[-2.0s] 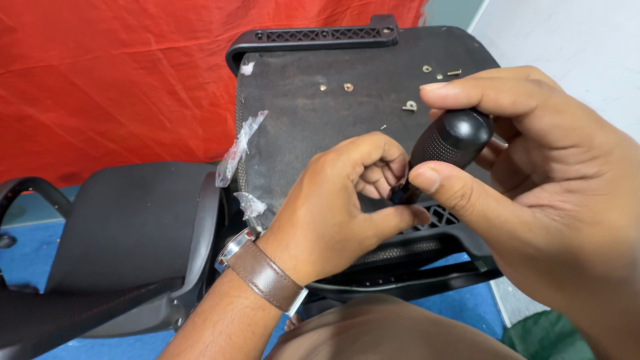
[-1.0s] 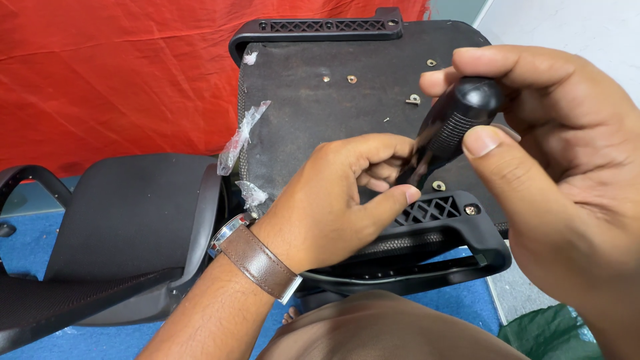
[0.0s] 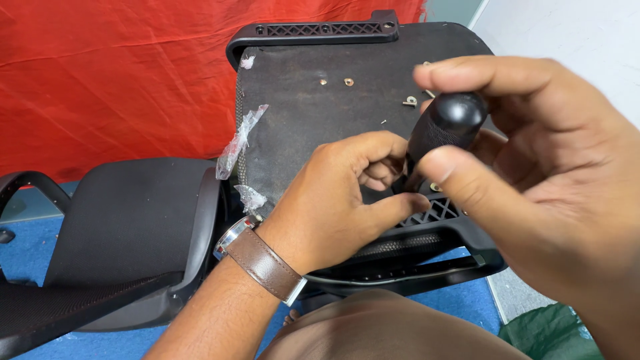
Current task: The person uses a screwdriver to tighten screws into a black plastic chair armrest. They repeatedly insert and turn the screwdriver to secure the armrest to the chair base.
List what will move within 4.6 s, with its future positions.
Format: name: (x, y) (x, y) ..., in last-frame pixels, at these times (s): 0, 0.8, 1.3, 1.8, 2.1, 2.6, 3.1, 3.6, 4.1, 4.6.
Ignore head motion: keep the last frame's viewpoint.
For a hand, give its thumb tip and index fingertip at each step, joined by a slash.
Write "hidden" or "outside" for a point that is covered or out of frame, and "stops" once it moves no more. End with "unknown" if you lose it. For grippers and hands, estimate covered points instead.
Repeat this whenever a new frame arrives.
black-handled screwdriver: (436, 140) (441, 137) (445, 142) (440, 139) (446, 135) (450, 106) (275, 154) (233, 171) (220, 170) (217, 169)
left hand: (429, 205)/(420, 171) (407, 208)/(419, 174) (428, 216)/(424, 168) (432, 219)/(425, 177) (428, 208)/(425, 166) (262, 164)/(289, 133) (222, 200)/(241, 185) (206, 229)/(231, 223) (199, 234)/(227, 224) (201, 233)/(230, 224)
right hand: (436, 163)/(448, 81) (433, 156)/(450, 80) (425, 164)/(434, 92) (431, 166)/(453, 80) (434, 171)/(457, 86) (431, 128)/(456, 51) (270, 180)/(272, 120) (195, 207)/(183, 153) (183, 203)/(169, 149) (171, 206)/(160, 152)

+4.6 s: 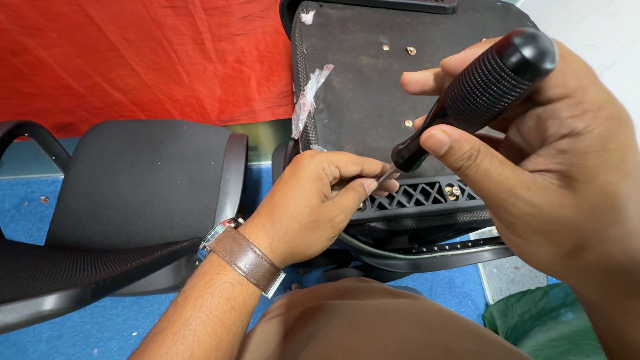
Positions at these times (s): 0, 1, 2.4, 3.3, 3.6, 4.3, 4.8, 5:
black-handled screwdriver: (460, 108) (461, 109) (525, 127) (504, 123) (498, 124) (499, 102) (493, 96) (496, 90)
brass screw with washer: (360, 206) hidden hidden (398, 189) hidden hidden hidden hidden
left hand: (374, 182)/(395, 175) (398, 162)/(419, 129) (486, 174)/(474, 144) (475, 164)/(463, 134) (473, 181)/(469, 155) (462, 156)/(458, 124) (477, 153)/(458, 127) (487, 168)/(483, 138)
right hand: (434, 138)/(453, 78) (441, 149)/(482, 84) (503, 153)/(517, 89) (486, 153)/(492, 90) (514, 158)/(510, 84) (499, 130)/(513, 43) (475, 140)/(487, 52) (503, 115)/(520, 35)

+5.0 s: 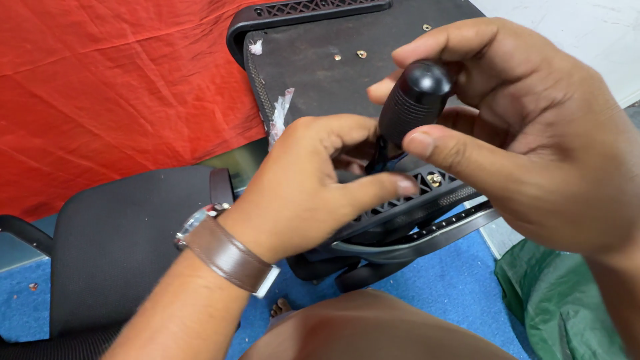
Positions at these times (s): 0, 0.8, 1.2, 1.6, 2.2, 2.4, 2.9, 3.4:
black-handled screwdriver: (405, 115) (410, 123) (411, 126) (413, 119) (418, 110) (409, 112) (390, 137) (416, 139)
brass screw with washer: hidden hidden hidden hidden hidden (372, 202) (361, 211) hidden
left hand: (416, 193)/(411, 160) (400, 189)/(360, 170) (398, 183)/(379, 148) (410, 179)/(390, 155) (419, 188)/(394, 147) (413, 176)/(404, 153) (390, 184)/(379, 144) (403, 189)/(384, 156)
right hand: (416, 140)/(410, 60) (400, 150)/(392, 80) (399, 166)/(388, 76) (408, 161)/(396, 81) (425, 141)/(416, 53) (431, 143)/(413, 64) (392, 184)/(372, 87) (394, 174)/(390, 90)

